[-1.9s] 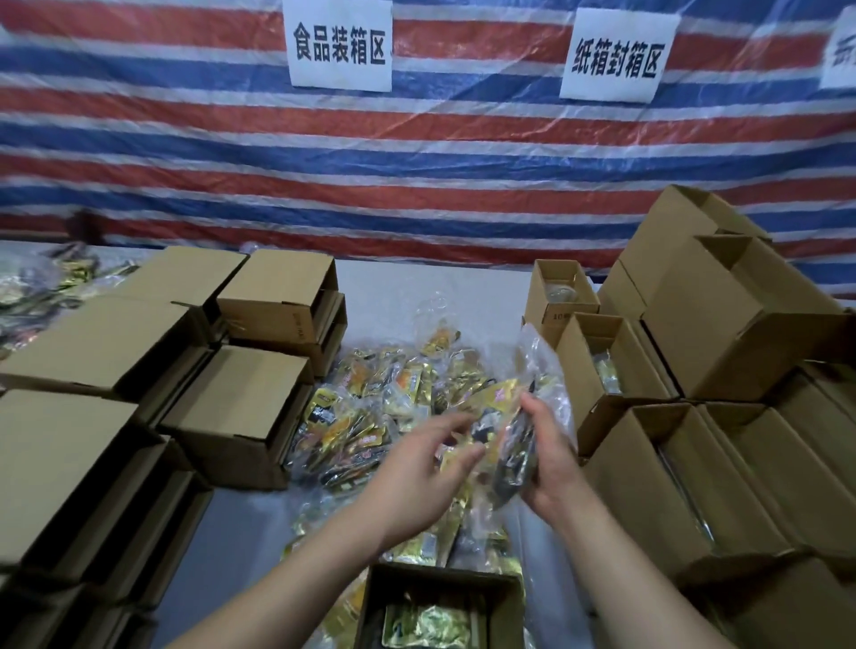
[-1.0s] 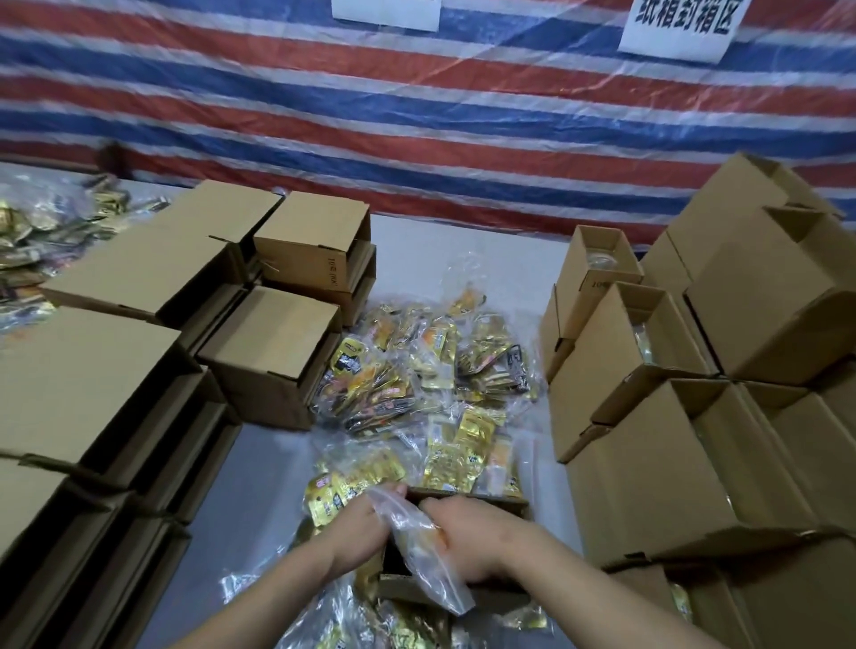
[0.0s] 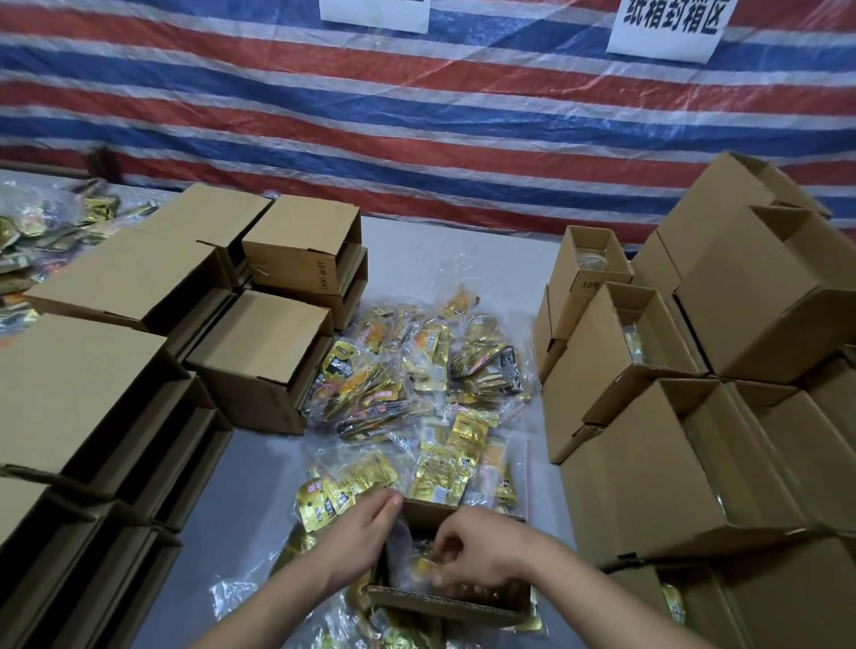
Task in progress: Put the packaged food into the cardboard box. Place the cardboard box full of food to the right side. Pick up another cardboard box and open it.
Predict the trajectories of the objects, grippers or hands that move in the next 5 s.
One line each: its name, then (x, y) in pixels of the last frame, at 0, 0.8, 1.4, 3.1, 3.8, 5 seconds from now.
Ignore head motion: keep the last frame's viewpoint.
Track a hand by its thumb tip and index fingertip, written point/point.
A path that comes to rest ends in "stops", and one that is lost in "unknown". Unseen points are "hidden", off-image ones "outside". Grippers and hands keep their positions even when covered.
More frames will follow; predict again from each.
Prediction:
brown cardboard box: (451, 565) (450, 564) (461, 564) outside (783, 386) (783, 386)
clear bag of gold snack packets: (425, 569) (418, 573) (454, 572) hidden hidden hidden
left hand: (401, 493)/(412, 505) (399, 494)/(412, 509) (418, 475)/(427, 494) outside/(840, 372) (432, 343)/(433, 368) (321, 250)/(311, 223)
right hand: (429, 579)/(436, 560) (418, 546)/(428, 556) (486, 516)/(479, 511) outside (552, 298)/(548, 303) (402, 281)/(402, 273)

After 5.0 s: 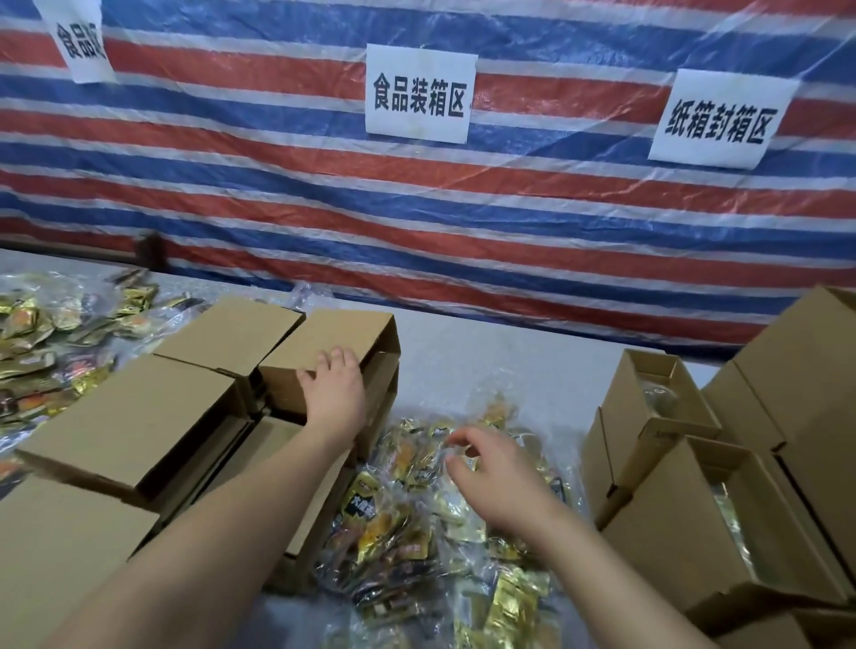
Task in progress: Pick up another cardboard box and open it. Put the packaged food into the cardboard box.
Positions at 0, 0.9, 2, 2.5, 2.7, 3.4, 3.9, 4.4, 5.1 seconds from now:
brown cardboard box: (332, 361) outside outside outside outside outside outside outside outside
clear bag of gold snack packets: outside outside outside outside (387, 639) (577, 615) outside outside outside
left hand: (349, 383)/(341, 350) outside outside/(374, 644) outside/(369, 645) (390, 634)/(375, 624) (594, 615)/(558, 530) outside outside outside
right hand: (444, 449)/(443, 430) outside outside outside outside (576, 586)/(509, 554) outside outside outside

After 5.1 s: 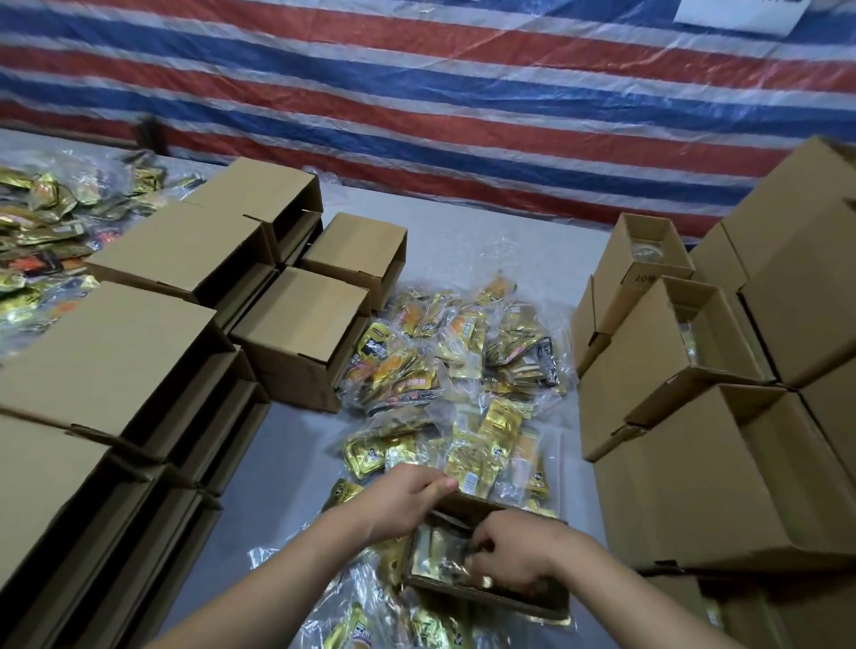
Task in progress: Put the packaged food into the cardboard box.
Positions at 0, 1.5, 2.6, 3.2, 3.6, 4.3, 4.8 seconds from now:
clear bag of gold snack packets: (328, 535) (323, 541) (312, 479) (553, 331) (641, 315) (630, 328) (638, 442)
left hand: (456, 477)/(445, 506) (361, 523)/(328, 495) (333, 463)/(320, 442) (523, 327)/(505, 285) (554, 363)/(527, 270) (520, 384)/(527, 301) (438, 491)/(437, 463)
right hand: (465, 558)/(474, 564) (484, 470)/(497, 492) (485, 437)/(499, 473) (512, 304)/(487, 309) (563, 312)/(528, 311) (533, 311)/(529, 292) (527, 440)/(536, 376)

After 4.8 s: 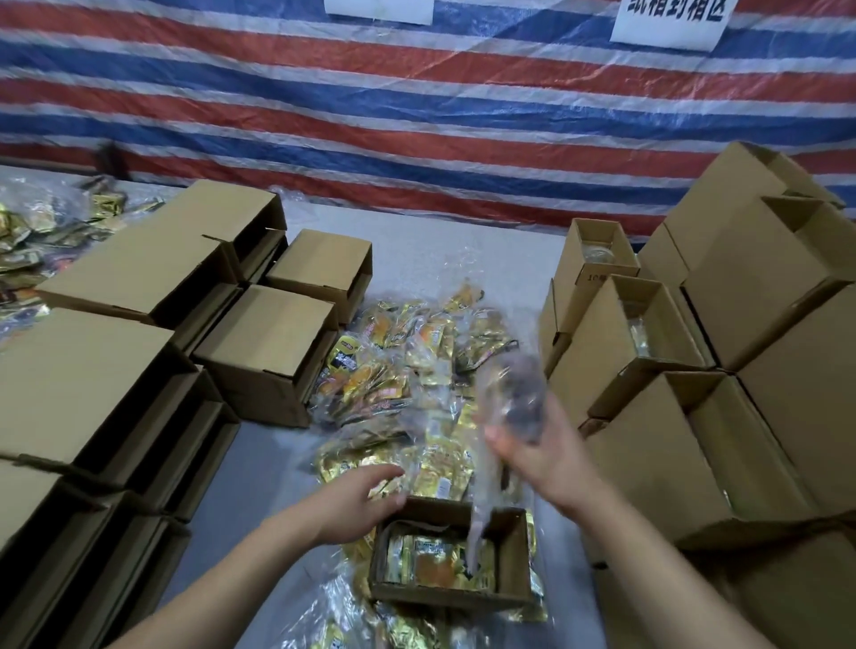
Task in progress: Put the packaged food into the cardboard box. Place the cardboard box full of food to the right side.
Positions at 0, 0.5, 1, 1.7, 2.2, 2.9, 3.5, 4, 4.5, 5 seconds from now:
brown cardboard box: (451, 553) (449, 554) (450, 552) (449, 552) (452, 554) (644, 528) outside outside (731, 620) (731, 620)
clear bag of gold snack packets: (508, 408) (427, 542) (418, 552) (415, 551) (435, 557) (650, 519) outside (810, 639) (788, 583) hidden
left hand: (406, 496)/(406, 468) (407, 485)/(413, 507) (408, 486)/(416, 507) (406, 488)/(415, 508) (407, 485)/(417, 505) (646, 469)/(611, 403) outside (764, 605)/(756, 591) (680, 524)/(733, 497) (349, 520)/(346, 500)
right hand: (478, 434)/(487, 373) (435, 568)/(430, 547) (428, 561)/(429, 532) (426, 536)/(428, 552) (444, 511)/(440, 478) (667, 473)/(658, 463) outside outside (794, 558)/(820, 556) (476, 535)/(479, 521)

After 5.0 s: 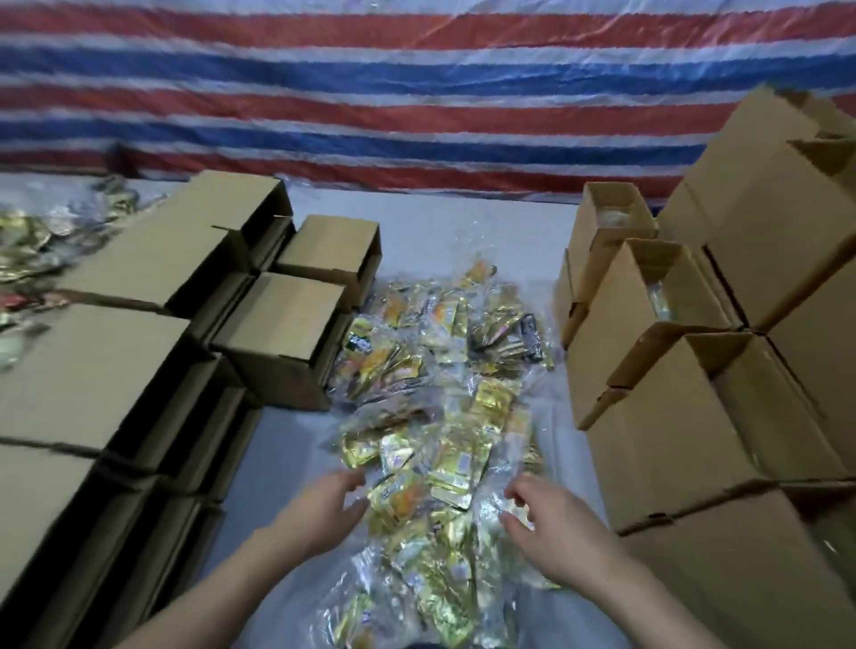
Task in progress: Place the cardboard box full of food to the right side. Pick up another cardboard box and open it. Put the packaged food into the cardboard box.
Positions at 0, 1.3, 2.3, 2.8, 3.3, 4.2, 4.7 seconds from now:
brown cardboard box: (147, 270) (146, 260) (318, 231) (476, 427) (466, 476) (458, 472) (452, 470)
clear bag of gold snack packets: (435, 589) (435, 589) (435, 589) (435, 589) (435, 589) (407, 566) (340, 477)
left hand: (372, 494)/(367, 475) (209, 290)/(173, 248) (277, 156)/(310, 137) (425, 310)/(434, 303) (382, 555)/(327, 518) (371, 517)/(375, 538) (299, 436)/(313, 443)
right hand: (496, 505)/(499, 491) (365, 377)/(365, 372) (421, 211)/(456, 151) (517, 377)/(517, 385) (509, 442)/(502, 439) (501, 435)/(498, 440) (495, 443)/(501, 449)

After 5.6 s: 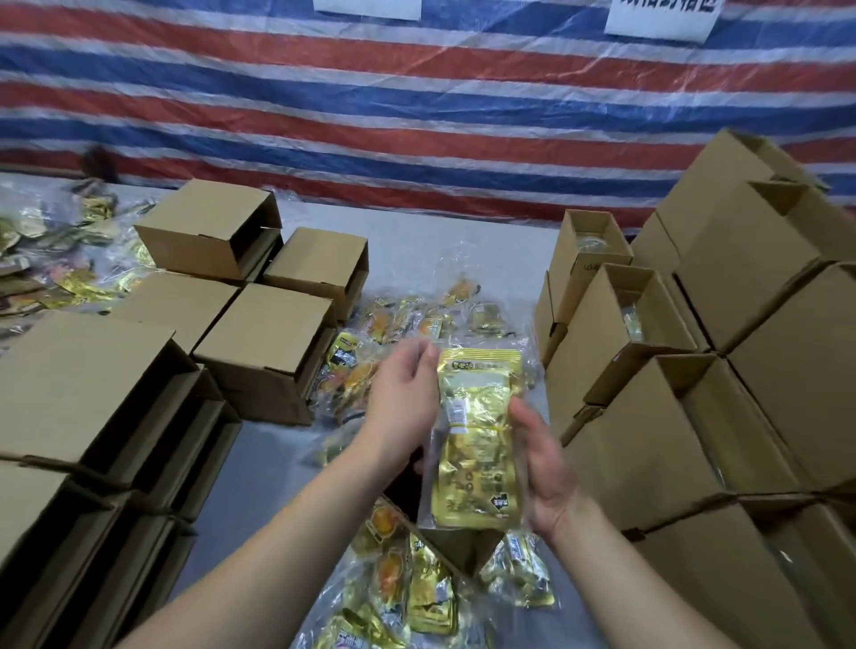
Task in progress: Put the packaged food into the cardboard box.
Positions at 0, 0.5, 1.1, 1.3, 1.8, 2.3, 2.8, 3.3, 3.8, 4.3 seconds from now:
brown cardboard box: (448, 515) (434, 510) (451, 485) (454, 484) (456, 482) (452, 479) (479, 501) (464, 528) (442, 537) (442, 537)
clear bag of gold snack packets: (475, 439) (466, 459) (422, 484) (426, 485) (433, 477) (442, 476) (465, 500) (451, 528) (442, 539) (442, 539)
clear bag of gold snack packets: (379, 525) (379, 525) (379, 525) (379, 525) (379, 525) (379, 525) (384, 513) (354, 489) (360, 426) (466, 429)
left hand: (433, 343)/(440, 366) (392, 455)/(387, 442) (396, 450)/(399, 472) (398, 451)/(395, 482) (401, 449)/(400, 481) (397, 435)/(396, 455) (398, 546)/(372, 484) (358, 518)/(332, 492) (358, 442)/(361, 455) (443, 438)/(433, 392)
right hand: (494, 395)/(441, 398) (445, 465)/(443, 426) (428, 506)/(427, 464) (422, 508)/(429, 469) (411, 478)/(432, 495) (458, 441)/(458, 425) (497, 457)/(495, 460) (478, 481)/(481, 494) (428, 449)/(442, 429) (495, 356)/(478, 367)

